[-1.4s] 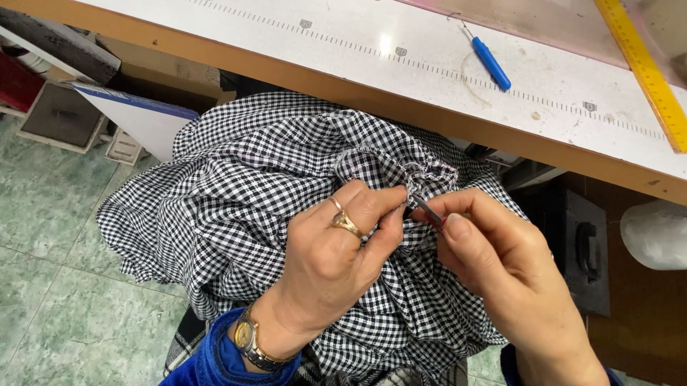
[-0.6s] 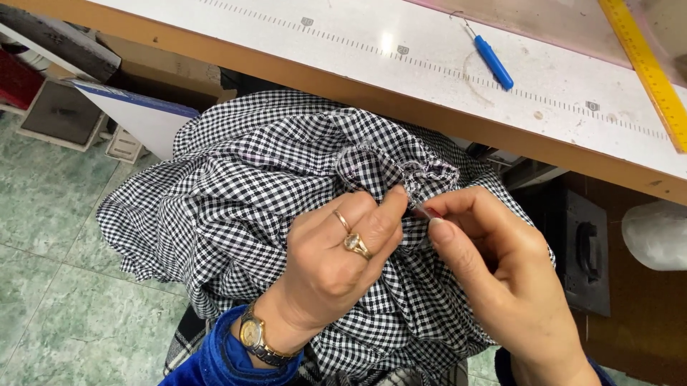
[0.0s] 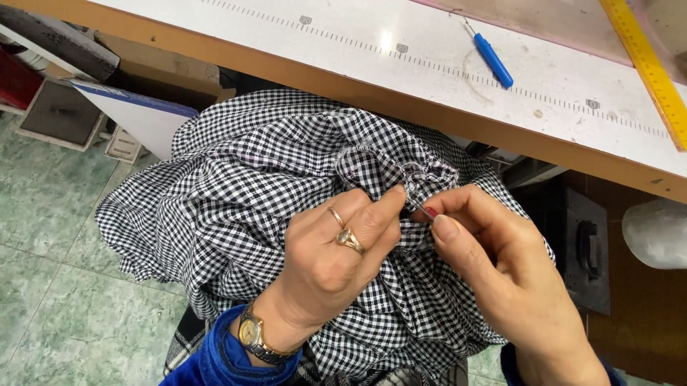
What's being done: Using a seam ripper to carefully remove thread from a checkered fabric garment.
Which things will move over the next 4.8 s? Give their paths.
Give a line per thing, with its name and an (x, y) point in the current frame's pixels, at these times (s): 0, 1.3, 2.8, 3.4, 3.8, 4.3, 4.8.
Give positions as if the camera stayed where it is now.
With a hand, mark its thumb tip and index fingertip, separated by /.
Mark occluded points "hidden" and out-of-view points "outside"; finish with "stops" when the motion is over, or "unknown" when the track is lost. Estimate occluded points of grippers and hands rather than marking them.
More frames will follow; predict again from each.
red-handled thread snips: (436, 218) (445, 232) (467, 198) (456, 221) (448, 214) (445, 216) (444, 217)
black-and-white checkered garment: (311, 219) (313, 220) (321, 228) (322, 229) (321, 226) (318, 225) (316, 223)
left hand: (394, 206)/(401, 189) (396, 207)/(400, 190) (400, 206)/(404, 197) (412, 188)/(397, 202) (401, 182)/(404, 196) (400, 186)/(402, 195) (399, 189)/(403, 199)
right hand: (441, 222)/(423, 220) (449, 208)/(413, 228) (443, 201)/(436, 199) (460, 227)/(429, 192) (461, 210)/(426, 194) stops

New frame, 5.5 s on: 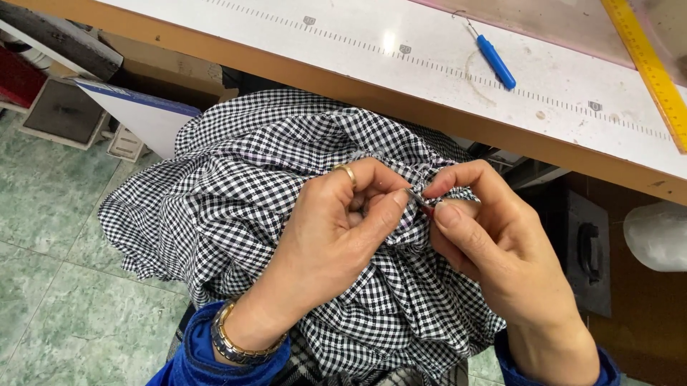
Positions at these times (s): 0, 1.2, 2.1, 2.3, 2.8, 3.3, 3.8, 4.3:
red-handled thread snips: (434, 213) (464, 193) (443, 216) (444, 215) (435, 214) (463, 203) (451, 206) (444, 216)
left hand: (405, 195)/(410, 201) (411, 198)/(401, 201) (400, 183)/(403, 195) (400, 183)/(405, 196) (406, 194)/(410, 197) (406, 198)/(411, 204) (411, 189)/(404, 197) (401, 180)/(405, 194)
right hand: (442, 210)/(430, 198) (427, 193)/(430, 192) (451, 214)/(418, 188) (452, 212)/(418, 189) (444, 210)/(422, 192) (425, 201)/(434, 200) (455, 220)/(437, 171) (453, 218)/(420, 185)

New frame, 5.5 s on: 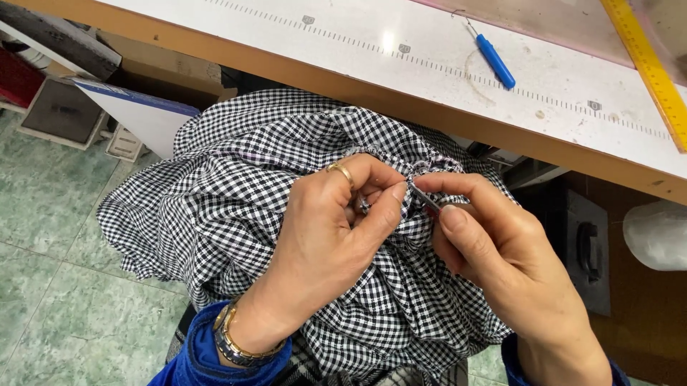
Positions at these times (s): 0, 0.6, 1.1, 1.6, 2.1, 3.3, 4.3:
red-handled thread snips: (440, 212) (437, 211) (437, 209) (469, 209) (470, 191) (447, 213) (441, 214)
right hand: (449, 213)/(417, 188) (441, 220)/(420, 192) (437, 217)/(424, 203) (445, 213)/(438, 182) (430, 189)/(438, 193) (460, 211)/(425, 192) (451, 205)/(420, 191)

